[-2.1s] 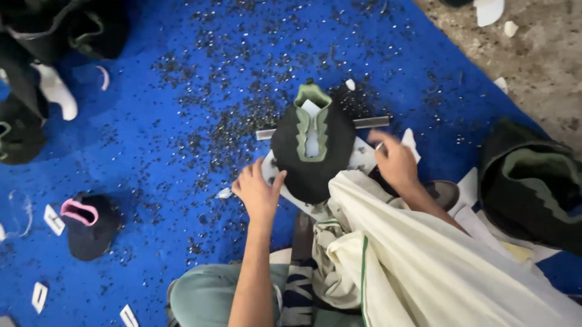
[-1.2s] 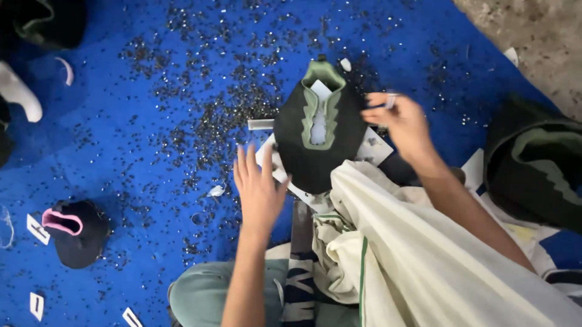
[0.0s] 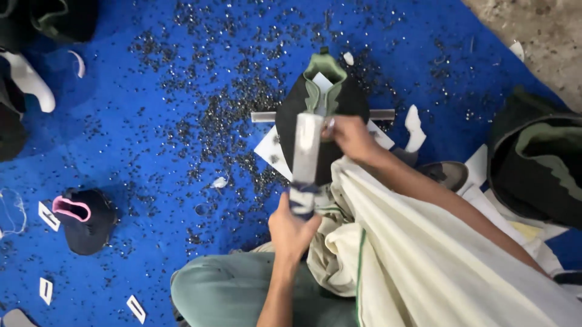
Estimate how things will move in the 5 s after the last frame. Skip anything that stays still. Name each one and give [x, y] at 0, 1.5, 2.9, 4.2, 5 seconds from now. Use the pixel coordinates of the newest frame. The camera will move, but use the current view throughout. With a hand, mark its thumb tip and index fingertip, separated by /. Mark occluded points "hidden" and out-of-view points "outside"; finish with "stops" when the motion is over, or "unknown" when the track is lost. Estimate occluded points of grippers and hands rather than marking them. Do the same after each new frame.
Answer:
flat metal bar with wrapped handle: [305, 173] [287, 198] [291, 177] [208, 274] [291, 134]
small steel hole punch: [329, 124] [324, 96] [296, 135] [310, 86] hidden
left hand: [316, 208]/[295, 192] [314, 188]/[293, 185] [304, 206]/[284, 199] [289, 225]/[259, 234] [298, 186]/[277, 173]
right hand: [327, 126]/[319, 123] [322, 99]/[315, 97] [300, 132]/[291, 131] [305, 83]/[300, 87] [300, 95]/[296, 90]

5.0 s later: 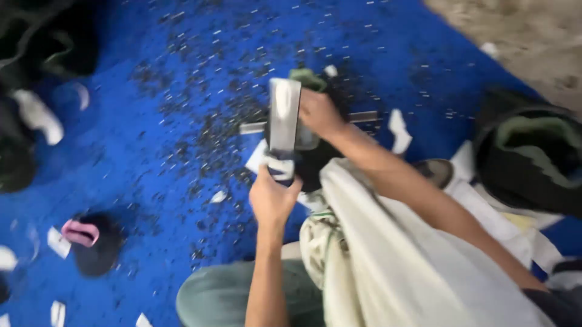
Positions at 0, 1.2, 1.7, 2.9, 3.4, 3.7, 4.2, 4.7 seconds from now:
flat metal bar with wrapped handle: [283, 136] hidden [305, 257] [301, 249] [231, 318] [291, 188] [299, 188] [279, 228]
small steel hole punch: hidden [383, 99] [370, 70] [316, 121] [317, 131] [329, 110] [316, 134] [316, 113]
black shoe upper with green trim: [532, 156] [382, 137] [305, 82] [308, 131] stops
left hand: [292, 187]/[271, 175] [378, 159]/[399, 129] [279, 92]/[269, 89] [314, 278]/[285, 251] [290, 295]/[236, 271] [315, 218]/[296, 210] [321, 213]/[301, 205] [301, 214]/[292, 205]
right hand: [289, 98]/[285, 93] [384, 109]/[379, 113] [344, 91]/[344, 80] [310, 127]/[309, 128] [316, 138]/[304, 133] [322, 113]/[315, 118] [316, 129]/[306, 126] [314, 116]/[305, 114]

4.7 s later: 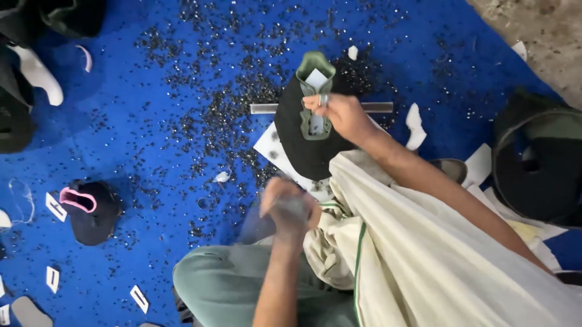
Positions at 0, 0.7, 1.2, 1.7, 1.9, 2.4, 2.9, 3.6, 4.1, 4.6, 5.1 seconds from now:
flat metal bar with wrapped handle: [277, 216] [291, 165] [277, 192] [230, 217] [229, 314] [249, 191] [287, 168] [249, 184] [268, 164] [298, 139] [315, 278]
small steel hole punch: [323, 101] [326, 75] [313, 88] [306, 112] [306, 108] [308, 89] [309, 104] [314, 77] [316, 64] hidden hidden
left hand: [298, 204]/[290, 194] [310, 200]/[292, 188] [308, 180]/[288, 178] [289, 235]/[261, 235] [270, 290]/[253, 283] [289, 219]/[265, 215] [301, 199]/[282, 194] [295, 216]/[270, 210] [294, 201]/[274, 194] [300, 188]/[281, 174] [286, 142]/[263, 130]
right hand: [320, 104]/[311, 101] [322, 75]/[321, 85] [312, 92]/[305, 84] [300, 107]/[298, 115] [298, 110]/[295, 112] [305, 87]/[299, 93] [302, 100]/[297, 104] [313, 67]/[304, 69] [310, 68]/[306, 80] [311, 96]/[307, 92] [442, 101]/[437, 93]

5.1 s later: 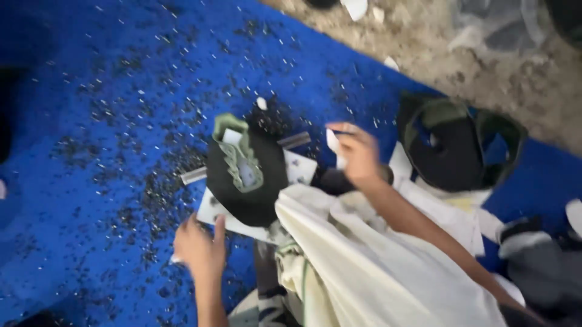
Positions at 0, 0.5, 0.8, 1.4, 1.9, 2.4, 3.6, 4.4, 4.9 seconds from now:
flat metal bar with wrapped handle: [267, 286] [267, 286] [267, 286] [267, 286] [267, 286] [288, 313] outside [250, 248] [263, 248]
small steel hole punch: hidden hidden [304, 212] [259, 109] [267, 154] [273, 188] [274, 191] [270, 158] [268, 163]
black shoe upper with green trim: [446, 145] [327, 179] [247, 202] [227, 146] [256, 198] [259, 206] stops
left hand: [230, 218]/[206, 214] [140, 177]/[95, 158] [225, 219]/[221, 218] [212, 172]/[209, 155] [292, 255]/[280, 227] outside/[272, 314] [282, 303]/[260, 303] [283, 279]/[261, 277] [288, 275]/[268, 269]
right hand: [345, 143]/[339, 138] [384, 148]/[388, 143] [298, 218]/[297, 206] [259, 124]/[242, 108] [300, 204]/[285, 189] [268, 192]/[270, 195] [271, 193]/[263, 193] [265, 161]/[265, 169] [261, 167]/[257, 169]

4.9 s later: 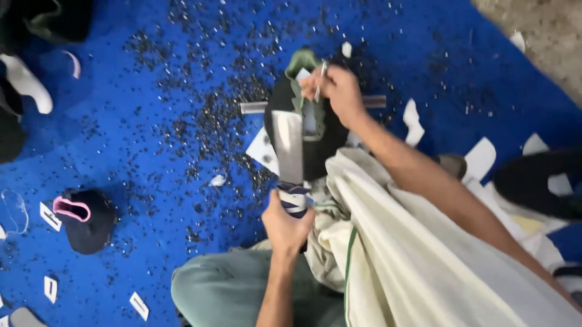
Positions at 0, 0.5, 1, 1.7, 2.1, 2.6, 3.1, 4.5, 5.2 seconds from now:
flat metal bar with wrapped handle: [290, 168] [288, 164] [181, 309] [231, 305] [214, 206] [253, 171] [277, 164] [291, 247] [291, 247]
small steel hole punch: [321, 80] [310, 86] [296, 101] [296, 100] [302, 83] [305, 70] [304, 74] outside [377, 47]
black shoe upper with green trim: [540, 184] [540, 184] [540, 184] [540, 184] [540, 184] [540, 184] [540, 184] outside [324, 59]
left hand: [309, 201]/[289, 190] [311, 180]/[285, 173] [292, 251]/[263, 256] [274, 253]/[246, 256] [286, 225]/[265, 225] [292, 208]/[269, 204] [296, 198]/[278, 188] outside [270, 76]/[263, 54]
right hand: [312, 82]/[307, 83] [309, 85]/[302, 77] [290, 107]/[287, 109] [293, 103]/[287, 104] [299, 77]/[293, 82] [300, 77]/[295, 78] [296, 78]/[289, 78] outside [338, 76]/[338, 42]

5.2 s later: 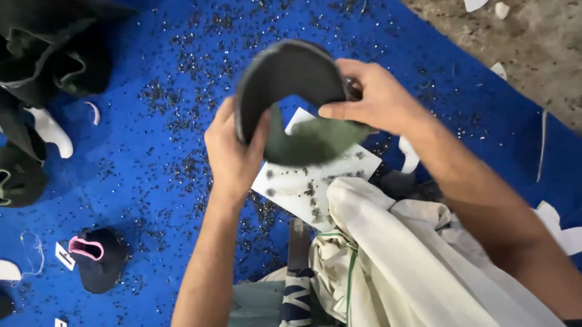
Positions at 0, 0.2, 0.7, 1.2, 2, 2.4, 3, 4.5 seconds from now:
flat metal bar with wrapped handle: [297, 275] [297, 275] [297, 275] [297, 268] [304, 200] outside [270, 211] [227, 225]
small steel hole punch: [353, 87] [343, 101] [325, 126] [312, 144] [313, 140] [313, 138] [310, 151] [310, 117]
black shoe upper with green trim: [298, 102] [284, 78] [301, 147] [301, 152] stops
left hand: [266, 115]/[260, 98] [261, 81]/[263, 64] [306, 196]/[312, 170] [310, 294]/[285, 258] [313, 234]/[296, 226] [288, 270]/[263, 270] [299, 230]/[279, 229] [295, 248]/[269, 243]
right hand: [323, 111]/[321, 85] [307, 84]/[300, 58] [340, 183]/[324, 158] [308, 149]/[305, 150] [316, 159]/[307, 153] [308, 140]/[306, 143] [309, 150]/[298, 145] [310, 109]/[306, 116]

